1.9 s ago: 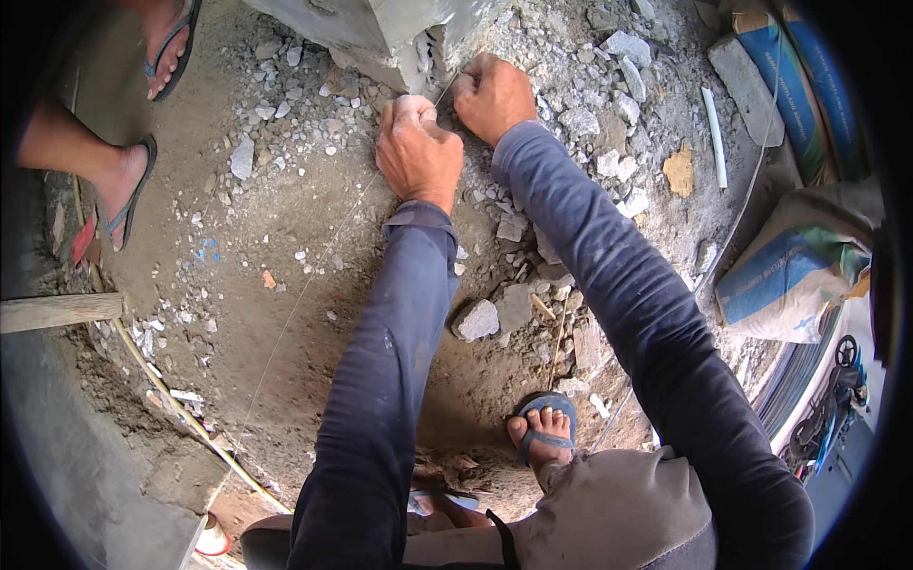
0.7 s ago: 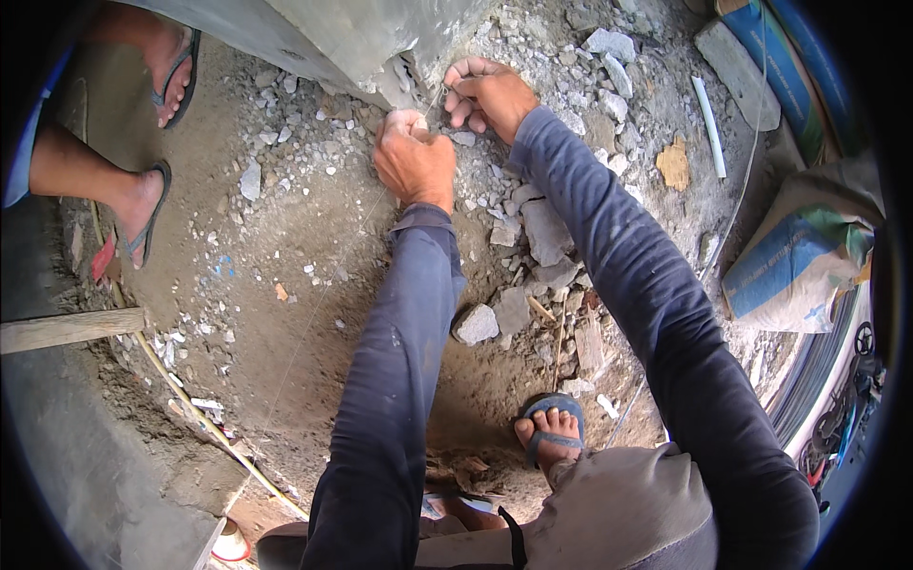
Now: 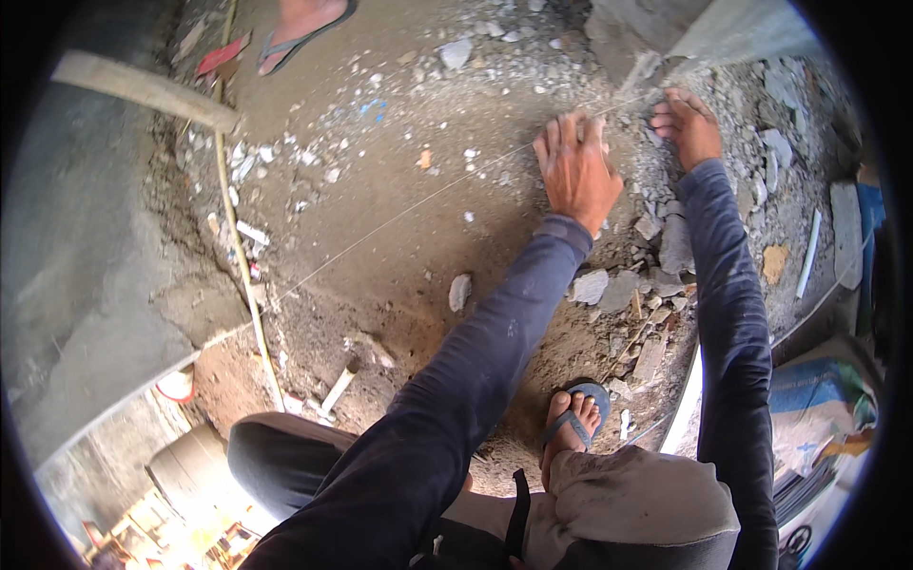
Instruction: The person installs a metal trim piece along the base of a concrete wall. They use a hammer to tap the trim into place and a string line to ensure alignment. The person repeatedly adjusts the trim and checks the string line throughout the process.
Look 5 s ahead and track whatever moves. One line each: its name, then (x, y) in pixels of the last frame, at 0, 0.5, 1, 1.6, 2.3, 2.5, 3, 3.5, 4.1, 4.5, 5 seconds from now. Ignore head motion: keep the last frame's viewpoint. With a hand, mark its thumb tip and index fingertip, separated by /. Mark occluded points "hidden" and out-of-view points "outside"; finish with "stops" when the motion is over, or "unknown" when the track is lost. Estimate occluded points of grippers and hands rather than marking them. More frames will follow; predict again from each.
short white trim strip: (253, 232) (253, 232) (253, 232) (253, 232) (253, 232) (253, 232) (253, 232) (253, 232) (242, 208) (290, 195) (550, 311)
left hand: (605, 148)/(605, 125) (548, 239)/(546, 222) (332, 299)/(333, 291) (267, 412)/(266, 409) (315, 388)/(314, 384) (354, 399)/(353, 392) (359, 380)/(359, 370) (270, 238)/(269, 243) (257, 209)/(252, 213) (288, 213)/(283, 209) (533, 270)/(527, 258)
right hand: (675, 95)/(668, 91) (685, 105)/(686, 101) (705, 155)/(708, 147) (711, 151)/(708, 147) (687, 234)/(687, 227) (702, 220)/(700, 213) (599, 182)/(597, 183) (695, 226)/(692, 223) (756, 292)/(756, 293) (719, 239)/(716, 233) (586, 231)/(584, 216)

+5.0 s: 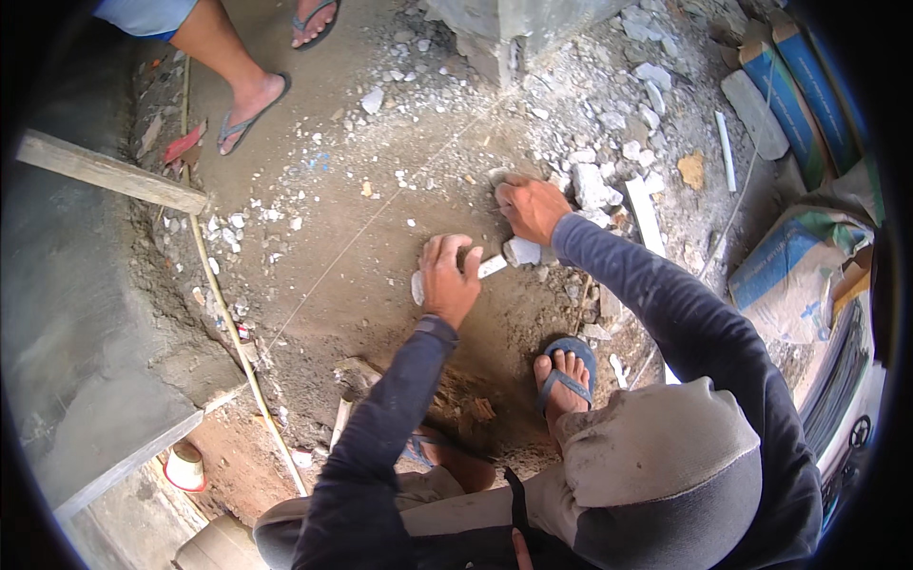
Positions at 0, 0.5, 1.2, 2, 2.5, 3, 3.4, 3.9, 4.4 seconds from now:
left hand: (474, 251)/(465, 243) (468, 145)/(460, 134) (373, 142)/(372, 138) (514, 97)/(512, 91) (518, 96)/(517, 93) (520, 95)/(520, 90) stops
right hand: (509, 208)/(504, 198) (526, 216)/(521, 201) (536, 175)/(534, 167) (546, 79)/(546, 80) (547, 81)/(541, 78) (554, 81)/(543, 76) (552, 78)/(545, 72) stops

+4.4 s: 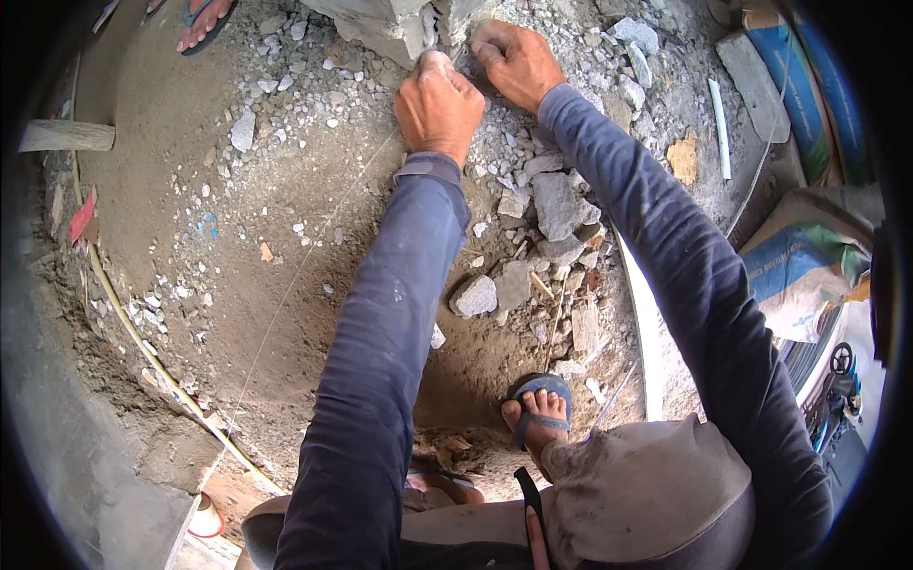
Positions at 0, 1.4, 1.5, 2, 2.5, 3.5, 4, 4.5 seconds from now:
thin white string line: (304, 262) (307, 254) (303, 259) (301, 263) (301, 263) (313, 245) stops
left hand: (446, 71)/(449, 68) (456, 72)/(448, 65) (456, 72)/(449, 66) (461, 71)/(451, 62) (466, 71)/(454, 63) (449, 69)/(454, 64) stops
right hand: (479, 47)/(476, 43) (484, 39)/(483, 33) (483, 40)/(482, 39) (481, 45)/(485, 44) (546, 62)/(547, 63) (484, 35)/(481, 39) (485, 49)/(486, 48) (483, 40)/(484, 46)

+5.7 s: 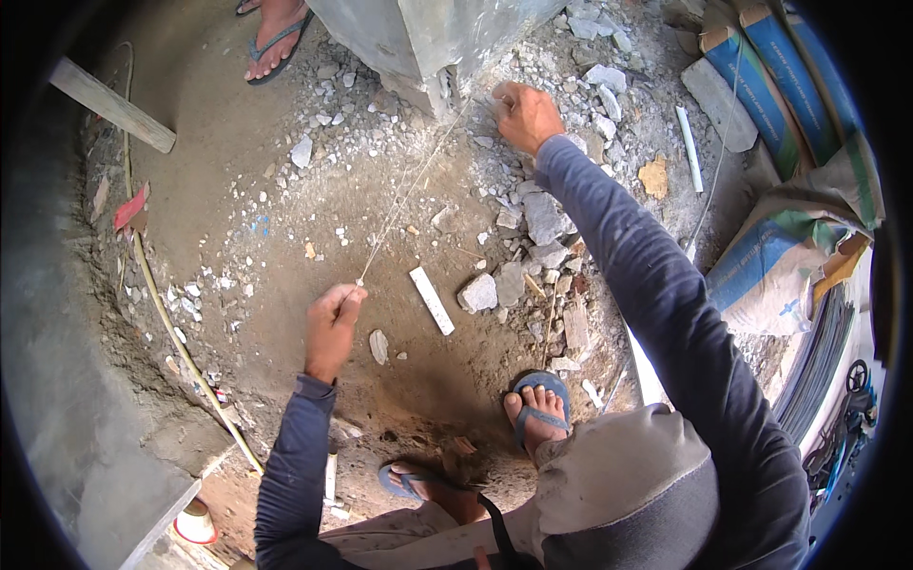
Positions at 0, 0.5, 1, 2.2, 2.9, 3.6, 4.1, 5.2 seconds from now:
thin white string line: (404, 202) (402, 248) (396, 282) hidden (455, 289) (444, 277) (451, 260) (252, 441)
left hand: (354, 297)/(359, 295) (357, 352)/(361, 353) (353, 425)/(367, 421) (381, 400)/(378, 377) (419, 441)/(430, 428) (405, 434)/(414, 425) (403, 424)/(413, 414) (265, 441)/(267, 436)
right hand: (502, 105)/(496, 94) (474, 105)/(476, 99) (497, 120)/(504, 107) unknown

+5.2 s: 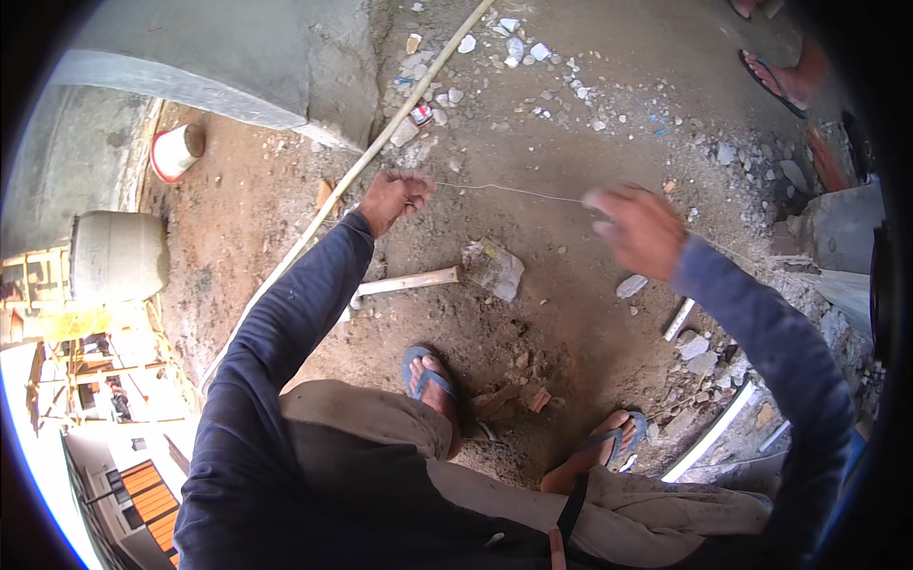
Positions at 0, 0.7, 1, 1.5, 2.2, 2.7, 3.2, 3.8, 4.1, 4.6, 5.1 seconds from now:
thin white string line: (528, 192) (489, 182) (479, 175) (479, 176) (473, 178) (623, 221) (779, 298) (779, 298) hidden hidden hidden
left hand: (428, 187)/(435, 187) (388, 179)/(391, 183) (377, 170)/(380, 174) (365, 170)/(367, 174) (356, 175)/(359, 173) (322, 201)/(324, 197) (425, 226)/(432, 226) (300, 315)/(300, 315) (351, 350)/(346, 348) (315, 239)/(312, 247) (435, 284)/(440, 287)
right hand: (609, 223)/(600, 205) (408, 180)/(409, 178) (399, 169)/(399, 166) (387, 173)/(387, 170) (374, 167)/(373, 166) (487, 186)/(495, 191) (755, 429)/(758, 425) (772, 272)/(769, 274) (783, 304)/(785, 307) (743, 305)/(750, 288) (581, 267)/(563, 194)

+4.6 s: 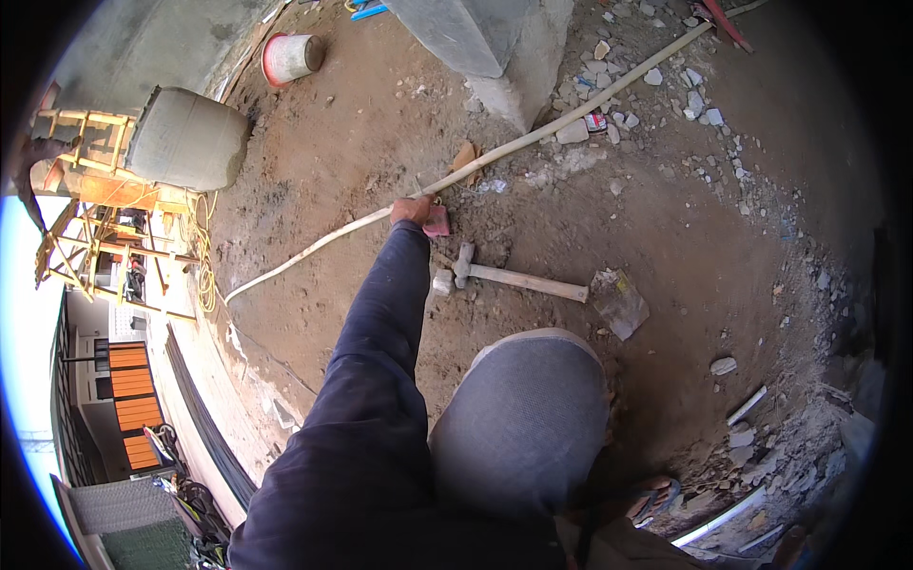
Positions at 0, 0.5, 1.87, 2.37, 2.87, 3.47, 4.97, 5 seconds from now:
small metal nail: (418, 185) hidden hidden hidden hidden hidden (872, 340) (872, 342)
left hand: (427, 198)/(418, 205) (622, 310)/(618, 313) (820, 338)/(812, 339) unknown
right hand: (794, 414)/(802, 402) (775, 353)/(785, 292) unknown

